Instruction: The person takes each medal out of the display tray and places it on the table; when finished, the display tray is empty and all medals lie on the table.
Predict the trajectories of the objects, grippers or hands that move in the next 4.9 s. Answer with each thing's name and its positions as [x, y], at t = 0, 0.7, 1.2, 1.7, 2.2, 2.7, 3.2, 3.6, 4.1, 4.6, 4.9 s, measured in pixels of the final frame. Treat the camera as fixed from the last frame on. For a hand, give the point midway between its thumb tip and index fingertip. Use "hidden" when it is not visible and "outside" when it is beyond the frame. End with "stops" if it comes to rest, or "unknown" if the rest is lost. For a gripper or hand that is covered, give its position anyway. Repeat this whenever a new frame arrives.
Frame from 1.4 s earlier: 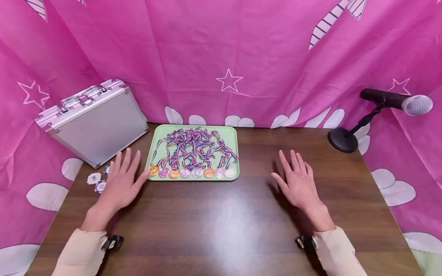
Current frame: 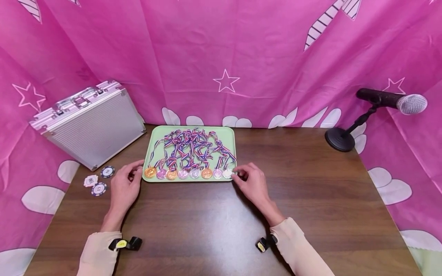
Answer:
silver medal with striped ribbon: [228, 174] [229, 173] [230, 169] [234, 138] [267, 116] [259, 144] [251, 171] stops
right hand: [226, 173] [221, 170] [225, 164] [230, 134] [264, 113] [255, 140] [245, 168] [245, 170] [243, 172] [222, 171] [215, 170]

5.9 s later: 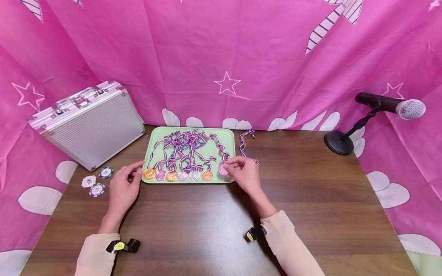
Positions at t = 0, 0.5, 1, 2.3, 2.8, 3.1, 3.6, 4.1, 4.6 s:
silver medal with striped ribbon: [224, 169] [233, 151] [265, 126] [260, 176] stops
right hand: [218, 165] [229, 146] [261, 121] [254, 172] [255, 173] [252, 174] [229, 177] [205, 174] [202, 173]

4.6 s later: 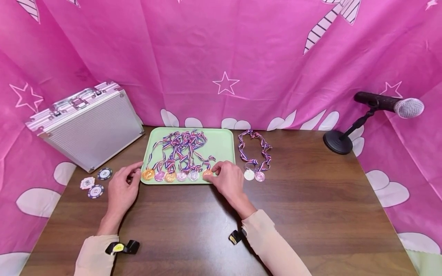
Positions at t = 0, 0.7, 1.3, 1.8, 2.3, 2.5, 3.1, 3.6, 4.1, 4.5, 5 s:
bronze medal with striped ribbon: [207, 176] [217, 169] [225, 148] [257, 115] [285, 129] [279, 149] [270, 175] stops
right hand: [201, 173] [213, 163] [221, 143] [255, 111] [281, 126] [275, 147] [265, 171] [263, 175] [264, 174] [263, 173] [240, 180]

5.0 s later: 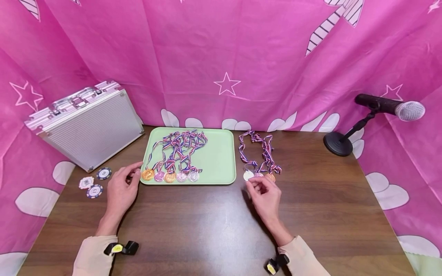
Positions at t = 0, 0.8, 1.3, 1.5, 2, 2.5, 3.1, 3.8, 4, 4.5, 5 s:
silver medal with striped ribbon: [193, 176] [193, 176] [193, 175] [193, 175] [203, 163] [222, 145] [295, 104] [281, 168] [281, 175] [280, 180] [280, 181]
right hand: [240, 181] [197, 175] [188, 175] [189, 174] [199, 159] [220, 140] [291, 101] [277, 164] [277, 171] [276, 177] [275, 178]

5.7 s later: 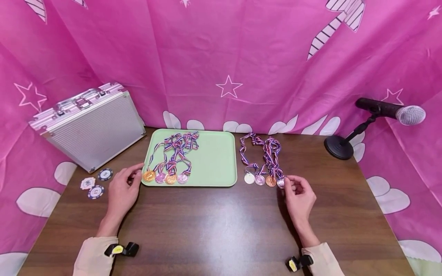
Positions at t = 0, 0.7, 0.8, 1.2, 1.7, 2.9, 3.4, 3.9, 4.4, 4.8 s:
silver medal with striped ribbon: [182, 179] [182, 179] [182, 179] [182, 179] [183, 178] [204, 176] [211, 151] [263, 110] [293, 139] [295, 169]
right hand: [278, 177] [228, 182] [221, 182] [194, 178] [178, 177] [199, 172] [206, 145] [260, 107] [289, 136] [290, 166]

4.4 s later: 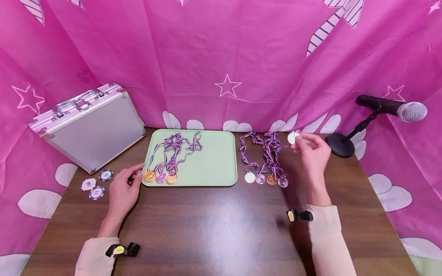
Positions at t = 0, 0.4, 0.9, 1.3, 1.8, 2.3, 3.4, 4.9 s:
silver medal with striped ribbon: [294, 138] [296, 168] [293, 183] [293, 183] [294, 183] hidden [294, 184] [294, 184]
gold medal with striped ribbon: [171, 179] [171, 179] [171, 179] [171, 179] [171, 179] [171, 179] [171, 179] [191, 170]
right hand: [289, 134] [290, 165] [287, 179] [288, 180] [292, 177] [269, 176] [184, 180] [184, 163]

